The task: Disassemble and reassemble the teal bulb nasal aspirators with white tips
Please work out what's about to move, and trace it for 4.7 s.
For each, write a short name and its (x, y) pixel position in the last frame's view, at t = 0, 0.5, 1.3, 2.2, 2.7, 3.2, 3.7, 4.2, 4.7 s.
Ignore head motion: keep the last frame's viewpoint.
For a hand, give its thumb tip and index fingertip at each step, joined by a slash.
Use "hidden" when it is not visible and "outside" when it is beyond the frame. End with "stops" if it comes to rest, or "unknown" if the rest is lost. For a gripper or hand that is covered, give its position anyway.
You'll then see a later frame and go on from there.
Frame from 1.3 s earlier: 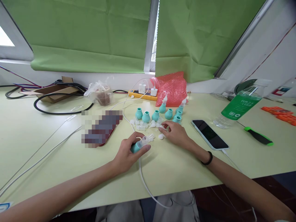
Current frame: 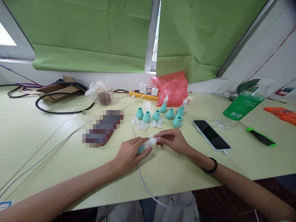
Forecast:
teal aspirator bulb: (141, 149) (142, 150) (144, 150) (170, 128) stops
white aspirator tip: (154, 141) (154, 143) (154, 145) (175, 117) (194, 131) stops
clear plastic aspirator chamber: (148, 145) (148, 146) (149, 147) (173, 122) stops
clear plastic aspirator chamber: (152, 137) (152, 137) (152, 137) (152, 137) (151, 137) (144, 142) (145, 144) stops
left hand: (150, 149)/(150, 141) (150, 149)/(150, 141) (151, 150)/(150, 147) (147, 148)/(154, 138) (149, 147)/(150, 143) (146, 141)/(147, 140) (149, 146)/(148, 143) stops
right hand: (158, 139)/(153, 138) (157, 144)/(153, 139) (157, 148)/(154, 146) (175, 113)/(174, 114) (163, 134)/(162, 131) (151, 141)/(144, 137) (154, 136)/(150, 135) (154, 137)/(153, 139) (152, 143)/(150, 142)

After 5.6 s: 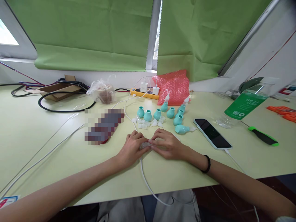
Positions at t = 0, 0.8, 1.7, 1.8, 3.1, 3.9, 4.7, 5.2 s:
teal aspirator bulb: (157, 114) (157, 114) (157, 114) (157, 114) (142, 142) (138, 143) (143, 150) (143, 149)
clear plastic aspirator chamber: (146, 145) (146, 144) (148, 145) (147, 146) (148, 139) (151, 138) (152, 146) (153, 145)
left hand: (152, 146)/(150, 145) (151, 146)/(151, 145) (150, 147)/(149, 146) (150, 147)/(148, 144) (149, 142)/(153, 133) (151, 145)/(148, 133) (152, 151)/(151, 142) (152, 150)/(150, 141)
right hand: (152, 148)/(148, 145) (152, 148)/(148, 147) (155, 122)/(154, 113) (155, 118)/(154, 114) (152, 142)/(150, 135) (155, 143)/(149, 135) (155, 145)/(151, 147) (153, 143)/(153, 146)

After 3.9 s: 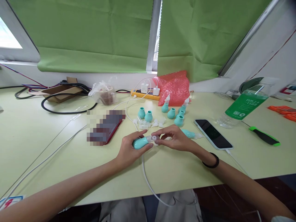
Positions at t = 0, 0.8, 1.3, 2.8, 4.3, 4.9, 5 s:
teal aspirator bulb: (140, 143) (145, 150) (145, 149) (137, 140) (142, 149) (140, 148) (140, 147)
white aspirator tip: hidden hidden hidden (156, 132) (156, 143) (153, 139) (154, 138)
clear plastic aspirator chamber: (152, 139) (153, 147) (154, 146) (147, 134) (151, 145) (149, 142) (149, 141)
left hand: (152, 145)/(149, 133) (153, 152)/(153, 143) (153, 150)/(151, 141) (148, 139)/(146, 133) (151, 149)/(151, 140) (149, 146)/(148, 137) (149, 145)/(148, 136)
right hand: (157, 143)/(150, 136) (156, 146)/(152, 147) (154, 143)/(155, 147) (156, 135)/(156, 130) (159, 143)/(158, 144) (155, 138)/(156, 141) (154, 136)/(155, 139)

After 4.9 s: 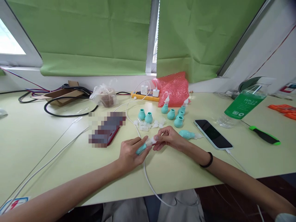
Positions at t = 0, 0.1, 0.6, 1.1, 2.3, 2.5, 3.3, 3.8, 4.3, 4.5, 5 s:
teal aspirator bulb: (141, 149) (141, 147) (157, 108) (157, 112) stops
white aspirator tip: (154, 140) (154, 139) (173, 91) hidden (160, 102) stops
clear plastic aspirator chamber: (149, 143) (150, 142) (169, 97) hidden (159, 106) stops
left hand: (150, 147)/(149, 138) (150, 145)/(149, 137) (144, 140)/(144, 125) (150, 152)/(151, 150) (151, 152)/(152, 150) (151, 152)/(152, 150) (151, 149)/(153, 142) (149, 140)/(149, 132) (146, 137)/(148, 133) stops
right hand: (155, 139)/(157, 141) (154, 137)/(156, 140) (171, 85)/(171, 95) (158, 99)/(160, 100) (161, 130)/(159, 130) (161, 130)/(160, 130) (159, 124)/(157, 125) (151, 136)/(149, 136) stops

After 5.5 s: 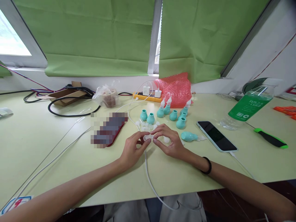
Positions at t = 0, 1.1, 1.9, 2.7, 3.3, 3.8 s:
teal aspirator bulb: (151, 119) (151, 119) (151, 119) (151, 119) (151, 125) (142, 138)
clear plastic aspirator chamber: (148, 138) (152, 141) (150, 143) (152, 110) (157, 121) (159, 135)
left hand: (150, 140)/(151, 135) (152, 146)/(153, 139) (152, 145)/(154, 140) (148, 143)/(151, 138) (150, 141)/(145, 127) (146, 137)/(149, 133)
right hand: (155, 140)/(154, 141) (155, 142)/(152, 137) (154, 140)/(151, 140) (152, 115)/(152, 109) (157, 124)/(154, 121) (161, 138)/(159, 131)

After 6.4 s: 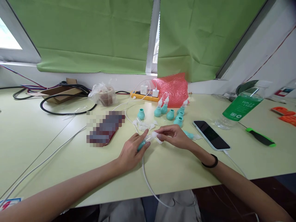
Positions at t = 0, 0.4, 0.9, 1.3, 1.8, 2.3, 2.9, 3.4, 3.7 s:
teal aspirator bulb: (141, 146) (140, 147) (142, 150) (141, 151) (138, 144) (153, 113) (152, 115) stops
white aspirator tip: (154, 134) (155, 141) (155, 146) (154, 146) (151, 137) (156, 103) stops
clear plastic aspirator chamber: (149, 139) (149, 144) (150, 147) (149, 147) (147, 140) (154, 106) stops
left hand: (148, 143)/(149, 131) (150, 147)/(148, 137) (151, 151)/(150, 143) (151, 151)/(150, 143) (149, 143)/(147, 135) (144, 143)/(150, 134) (146, 148)/(150, 146) stops
right hand: (158, 137)/(153, 135) (158, 142)/(155, 143) (158, 146)/(155, 147) (156, 146)/(153, 148) (153, 134)/(156, 141) (154, 98)/(157, 105) (162, 119)/(161, 120) (163, 124)/(158, 125) (176, 137)/(170, 142)

